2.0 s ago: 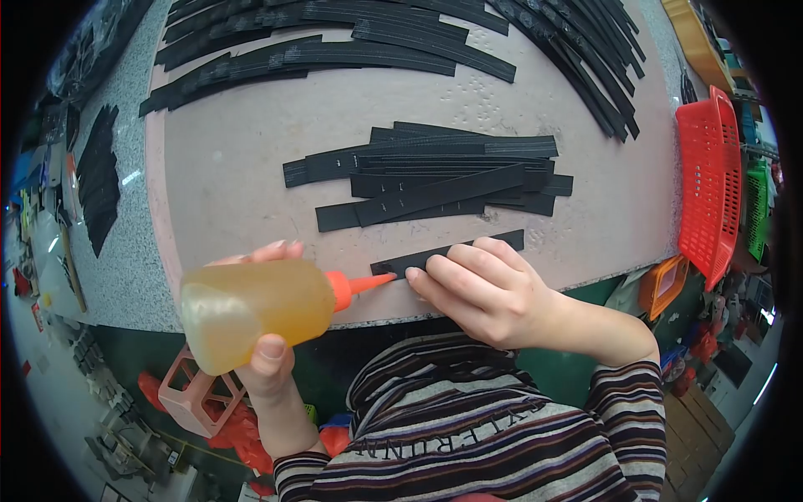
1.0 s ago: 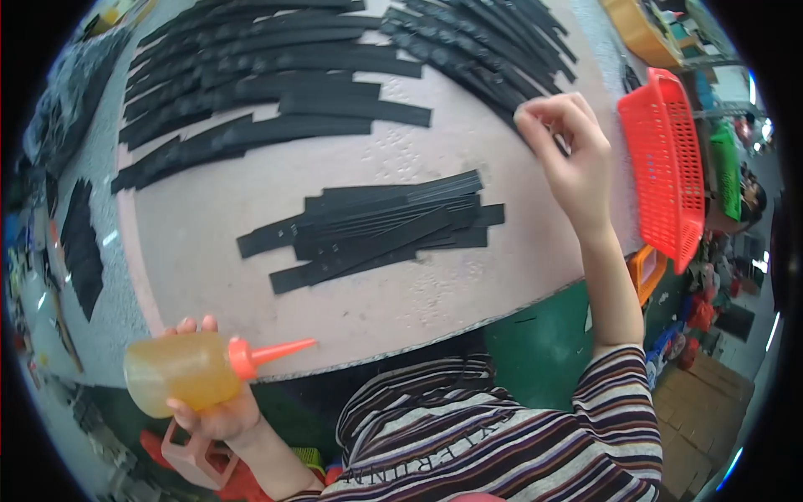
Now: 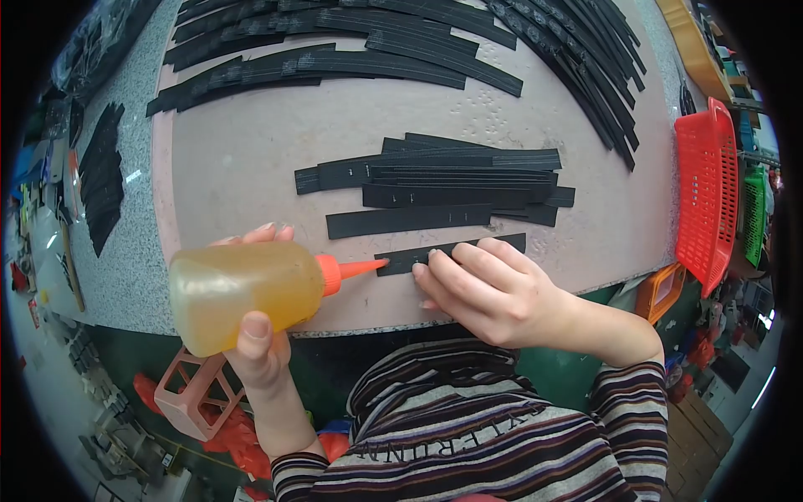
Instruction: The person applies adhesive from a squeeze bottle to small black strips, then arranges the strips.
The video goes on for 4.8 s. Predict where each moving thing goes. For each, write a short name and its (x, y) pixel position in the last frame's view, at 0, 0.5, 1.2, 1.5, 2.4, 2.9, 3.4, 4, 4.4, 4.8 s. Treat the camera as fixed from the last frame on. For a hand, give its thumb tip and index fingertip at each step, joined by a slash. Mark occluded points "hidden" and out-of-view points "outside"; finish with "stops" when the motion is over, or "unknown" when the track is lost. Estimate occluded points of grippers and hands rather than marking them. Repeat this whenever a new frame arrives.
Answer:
glue squeeze bottle with orange nozzle: (251, 292) (222, 302) (181, 302) (181, 285) (164, 285) (170, 284) (168, 265) stops
black strip: (452, 252) (441, 257) (620, 97) hidden hidden hidden hidden hidden hidden hidden
black strip: (409, 221) (409, 221) (409, 221) (409, 221) (409, 220) (411, 220) (409, 222) (391, 288) (331, 326) (212, 362)
left hand: (245, 317)/(229, 230) (196, 343)/(194, 249) (149, 332)/(165, 248) (149, 314)/(157, 243) (129, 312)/(146, 242) (130, 313)/(155, 238) (154, 277)/(179, 227) (279, 355)/(307, 345) (287, 344)/(292, 317) (186, 375)/(181, 355)
right hand: (443, 292)/(438, 268) (458, 278)/(453, 254) (619, 70)/(627, 69) (472, 241)/(457, 220) (482, 215)/(482, 207) (474, 235)/(469, 220) (426, 243)/(423, 223) (398, 314)/(416, 306) (327, 362)/(338, 353) (322, 346)/(330, 352)

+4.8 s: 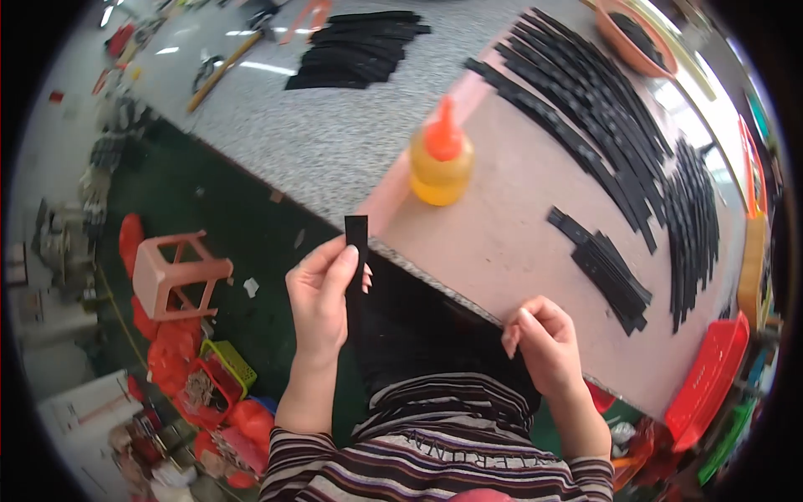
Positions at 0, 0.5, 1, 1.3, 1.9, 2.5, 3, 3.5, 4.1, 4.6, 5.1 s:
glue squeeze bottle with orange nozzle: (440, 164) (440, 164) (440, 164) (440, 164) (440, 164) (440, 164) (440, 162) (375, 251) (410, 239) (418, 238) (361, 190)
black strip: (356, 266) (255, 206) (258, 184) (251, 177) (217, 221) (545, 276) (548, 271) (530, 297) (530, 298) (531, 298) (546, 311)
left hand: (350, 254)/(358, 235) (246, 201)/(242, 198) (246, 178)/(246, 175) (243, 167)/(246, 159) (200, 225)/(205, 201) (555, 281)/(570, 268) (430, 164)/(496, 155) (358, 283)/(370, 191) (431, 252)/(418, 197) (437, 250)/(424, 193) (345, 185)/(378, 155)
right hand: (523, 314)/(517, 323) (508, 320)/(504, 328) (504, 315)/(502, 325) (504, 314)/(501, 322) (496, 318)/(495, 327) (638, 325)/(630, 329) (563, 309)/(575, 287) (528, 334)/(531, 305) (523, 334)/(529, 303) (523, 333)/(529, 303) (570, 324)/(578, 316)

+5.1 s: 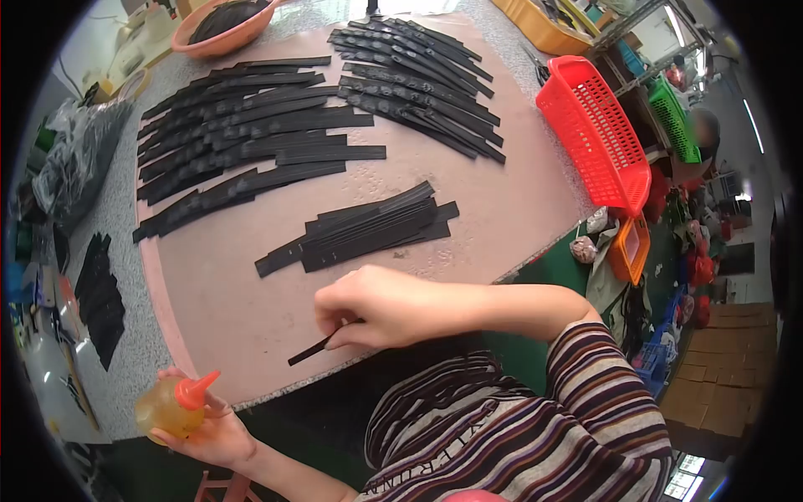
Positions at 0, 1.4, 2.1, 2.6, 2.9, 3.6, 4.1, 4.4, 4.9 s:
glue squeeze bottle with orange nozzle: (173, 405) (213, 361) (240, 333) (195, 357) (197, 355) (201, 356) (199, 353) (198, 350) (208, 348)
black strip: hidden (366, 276) (366, 276) (416, 200) (478, 89) hidden hidden hidden hidden
bent black strip: (373, 8) (373, 8) (373, 8) (373, 8) (373, 8) (375, 2) (320, 0) (291, 19) hidden
left hand: (155, 428)/(155, 380) (191, 380)/(193, 330) (236, 337)/(215, 300) (170, 375)/(179, 323) (173, 371)/(180, 320) (177, 371)/(194, 319) (172, 365)/(191, 316) (172, 366)/(187, 317) (176, 368)/(192, 311)
right hand: (340, 341)/(341, 326) (395, 301)/(374, 287) (377, 301)/(353, 288) (411, 206)/(413, 197) (464, 86)/(470, 81) (371, 11)/(388, 10) (331, 9)/(336, 0) (304, 18)/(316, 14) (362, 251)/(358, 237)

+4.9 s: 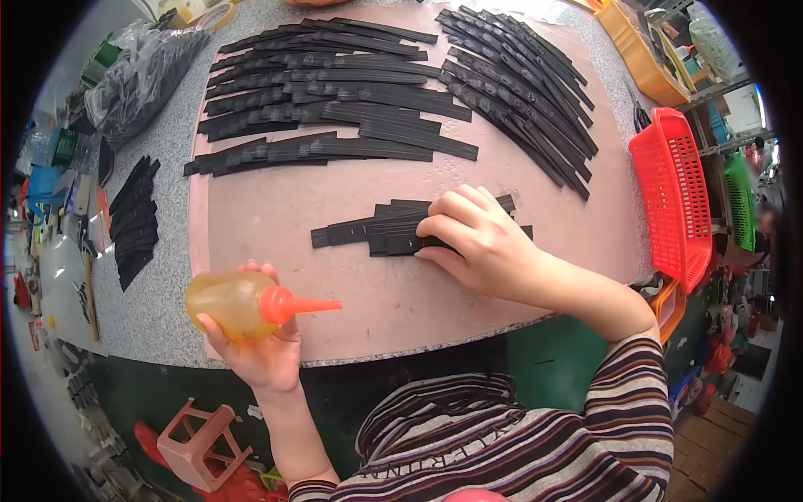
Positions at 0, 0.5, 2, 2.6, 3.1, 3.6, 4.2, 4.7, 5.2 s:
glue squeeze bottle with orange nozzle: (238, 305) (295, 317) (220, 310) (236, 305) (291, 299) (289, 314) (315, 331) (231, 334) (221, 331)
black strip: (445, 241) (445, 285) (585, 105) hidden hidden hidden hidden hidden hidden
black strip: hidden hidden hidden (434, 246) (436, 285) (449, 301) (450, 300) (448, 304) (570, 137)
left hand: (199, 320)/(231, 265) (303, 335)/(272, 271) (189, 331)/(211, 269) (198, 324)/(220, 264) (236, 302)/(289, 258) (244, 327)/(281, 277) (321, 347)/(289, 284) (200, 355)/(219, 294) (192, 347)/(211, 292)
right hand: (430, 253)/(432, 238) (437, 314)/(426, 296) (574, 87)/(574, 87) (435, 249)/(431, 236) (436, 294)/(431, 280) (451, 335)/(440, 317) (444, 332)/(432, 315) (448, 313)/(447, 297) (564, 126)/(570, 123)

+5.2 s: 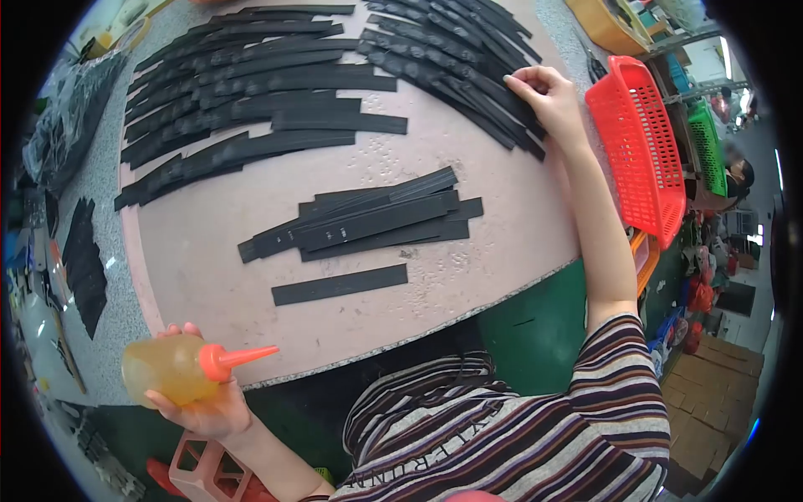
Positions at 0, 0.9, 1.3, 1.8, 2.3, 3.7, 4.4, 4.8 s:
glue squeeze bottle with orange nozzle: (174, 369) (179, 341) (155, 369) (156, 357) (170, 355) (167, 358) (181, 334) (198, 285)
black strip: (341, 285) (326, 287) (330, 299) (534, 89) hidden hidden hidden hidden
black strip: (375, 223) (375, 223) (375, 223) (375, 223) (370, 230) (516, 64) hidden hidden
left hand: (151, 392)/(157, 330) (170, 356)/(160, 307) (135, 395)/(137, 333) (133, 382)/(138, 321) (140, 384)/(149, 315) (144, 377)/(153, 323) (147, 359)/(159, 292) (149, 306)/(187, 240)
right hand: (509, 82)/(515, 79) (357, 311)/(328, 292) (347, 298)/(341, 288) (526, 75)/(531, 74) (362, 231)/(360, 218) (519, 58)/(517, 59) (371, 235)/(366, 221) (368, 232)/(358, 224)

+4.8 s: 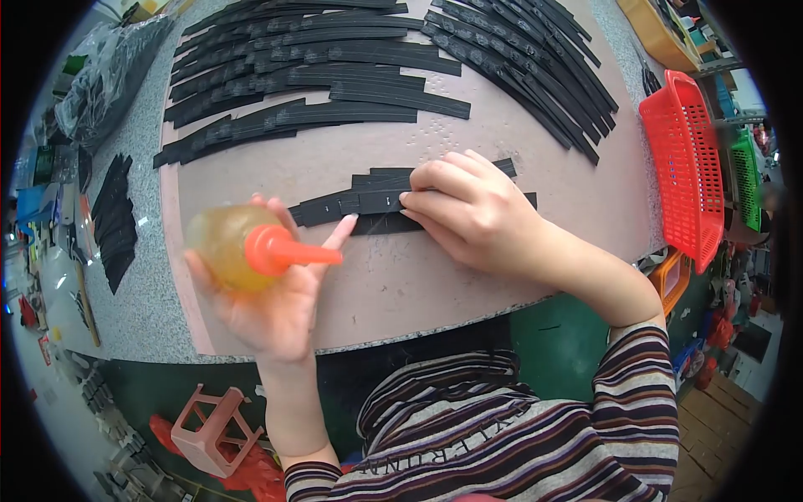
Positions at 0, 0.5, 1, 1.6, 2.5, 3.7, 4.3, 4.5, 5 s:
glue squeeze bottle with orange nozzle: (238, 247) (250, 255) (301, 297) (234, 311) (205, 301) (259, 307) (234, 313) (198, 322) (200, 314)
black strip: (424, 200) (461, 264) (470, 257) (476, 263) (598, 61) hidden hidden hidden hidden
black strip: hidden hidden hidden hidden hidden (425, 263) (424, 264) (433, 265) (581, 35)
left hand: (182, 264)/(232, 200) (193, 268)/(250, 207) (307, 324)/(269, 247) (195, 344)/(212, 259) (172, 322)/(194, 254) (251, 329)/(228, 260) (210, 339)/(206, 273) (167, 351)/(181, 277) (172, 337)/(189, 270)
right hand: (423, 212)/(416, 203) (461, 264)/(461, 252) (460, 302)/(452, 280) (471, 277)/(470, 257) (586, 41)/(582, 42) (442, 287)/(411, 271) (433, 278)/(419, 256) (437, 274)/(440, 261) (567, 19)/(574, 18)

